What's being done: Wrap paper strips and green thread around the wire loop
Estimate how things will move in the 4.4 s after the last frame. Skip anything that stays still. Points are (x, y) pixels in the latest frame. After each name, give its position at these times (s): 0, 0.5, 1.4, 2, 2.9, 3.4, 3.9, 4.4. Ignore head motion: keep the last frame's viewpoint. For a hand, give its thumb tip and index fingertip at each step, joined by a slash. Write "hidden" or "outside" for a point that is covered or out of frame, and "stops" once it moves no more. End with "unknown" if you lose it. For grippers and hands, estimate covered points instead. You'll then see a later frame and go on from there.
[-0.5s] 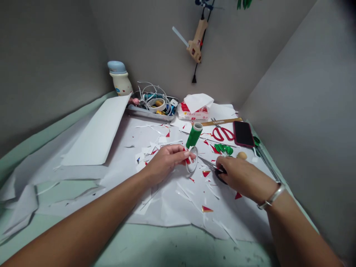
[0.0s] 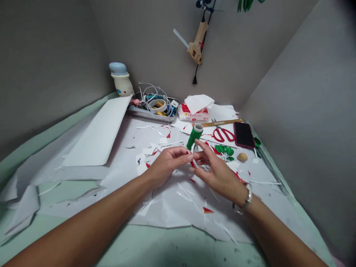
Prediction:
left hand: (194, 157)/(193, 160) (188, 151)/(186, 153) (194, 158)/(192, 160) (187, 149)/(190, 146) (189, 158)/(198, 154) (190, 159)/(199, 155) (187, 150)/(189, 152) (183, 145)/(185, 148)
right hand: (194, 169)/(195, 140) (202, 162)/(198, 147) (196, 164)/(192, 161) (194, 163)/(192, 163) (193, 159)/(193, 163) (194, 160)/(193, 163) (191, 162)/(187, 158) (189, 161)/(192, 156)

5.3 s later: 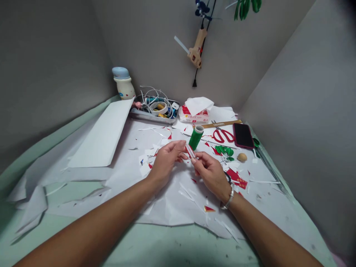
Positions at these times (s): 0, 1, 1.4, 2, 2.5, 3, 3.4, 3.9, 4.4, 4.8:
black-handled scissors: (228, 177) (213, 171) (225, 167) (217, 174) (216, 174) (216, 173) (216, 169) (213, 167) (226, 169) (226, 169)
thin white tape ring: (194, 160) (191, 167) (187, 168) (188, 171) (190, 174) (190, 176) (182, 173) (185, 175) (206, 174) (206, 175)
small red and white paper piece: (189, 151) (184, 147) (183, 148) (186, 151) (189, 153) (188, 153) (184, 150) (182, 148) (184, 150) (191, 160)
left hand: (186, 144)/(189, 144) (181, 140)/(185, 146) (181, 141)/(184, 149) (185, 145)/(188, 153) (189, 147)/(190, 157) (188, 147)/(189, 157) (183, 144)/(184, 153) (182, 142)/(184, 150) (185, 145)/(186, 155) (195, 161)/(196, 168)
right hand: (193, 160)/(190, 161) (224, 177)/(214, 168) (230, 174)/(218, 161) (223, 183)/(207, 171) (222, 182)/(204, 175) (224, 182)/(206, 173) (223, 176)/(209, 165) (207, 170)/(207, 166) (210, 182)/(215, 188) (194, 156)/(191, 158)

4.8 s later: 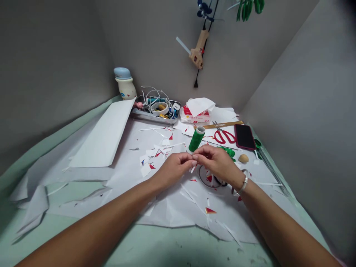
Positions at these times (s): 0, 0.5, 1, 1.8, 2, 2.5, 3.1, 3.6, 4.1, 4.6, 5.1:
left hand: (197, 162)/(197, 169) (190, 156)/(189, 151) (194, 161)/(193, 151) (192, 157)/(189, 150) (194, 159)/(192, 158) (191, 159)/(191, 161) (190, 159)/(190, 160) (189, 161)/(190, 161) (192, 157)/(194, 160) stops
right hand: (195, 157)/(193, 159) (195, 157)/(191, 154) (198, 161)/(197, 163) (197, 163)/(194, 166) (195, 163)/(190, 163) (193, 167)/(192, 169) (194, 167)/(193, 169) (194, 167)/(193, 169) (194, 164)/(193, 169) (194, 165)/(191, 162) (195, 166)/(191, 163)

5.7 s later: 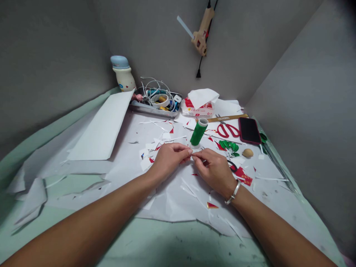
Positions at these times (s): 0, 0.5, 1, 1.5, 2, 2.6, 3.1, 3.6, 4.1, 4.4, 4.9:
left hand: (192, 152)/(192, 154) (192, 152)/(192, 155) (192, 152)/(193, 154) (193, 152)/(193, 155) (191, 152)/(193, 155) (192, 154)/(192, 156) (192, 152)/(192, 155) (191, 152)/(192, 155) (193, 155)/(194, 154) (194, 157)/(193, 153) (193, 159)/(195, 154)

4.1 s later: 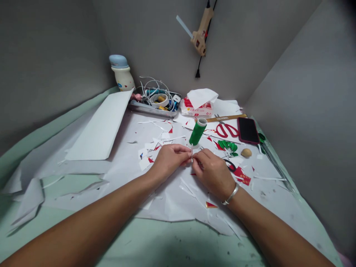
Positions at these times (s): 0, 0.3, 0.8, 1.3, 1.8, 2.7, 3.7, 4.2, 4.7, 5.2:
small red and white paper piece: (192, 151) (193, 152) (194, 151) (195, 151) (194, 151) (195, 152) (202, 152) (202, 155) (207, 145) (197, 150)
left hand: (192, 155)/(193, 154) (193, 157)/(192, 153) (192, 159)/(194, 154) (192, 159)/(193, 154) (191, 158)/(194, 155) (190, 155)/(193, 153) (186, 161)/(185, 164) (196, 154)/(195, 150) (190, 153)/(192, 150) (194, 154)/(192, 150)
right hand: (195, 159)/(192, 161) (195, 160)/(193, 160) (196, 159)/(192, 159) (198, 159)/(193, 159) (197, 160)/(194, 161) (203, 146)/(200, 151) (205, 148)/(204, 149) (205, 151)/(204, 151) (211, 143)/(210, 145) (200, 150)/(199, 151)

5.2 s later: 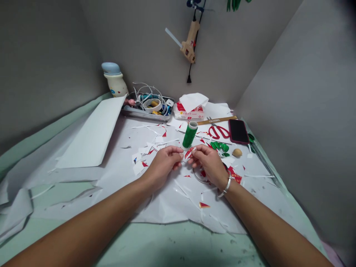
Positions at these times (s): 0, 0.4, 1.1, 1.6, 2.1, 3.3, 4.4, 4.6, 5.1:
left hand: (186, 156)/(184, 153) (187, 159)/(184, 154) (186, 159)/(186, 156) (187, 159)/(187, 158) (187, 159)/(188, 158) (187, 159)/(188, 161) (189, 160)/(189, 162) (188, 160)/(188, 163) (184, 156)/(186, 155)

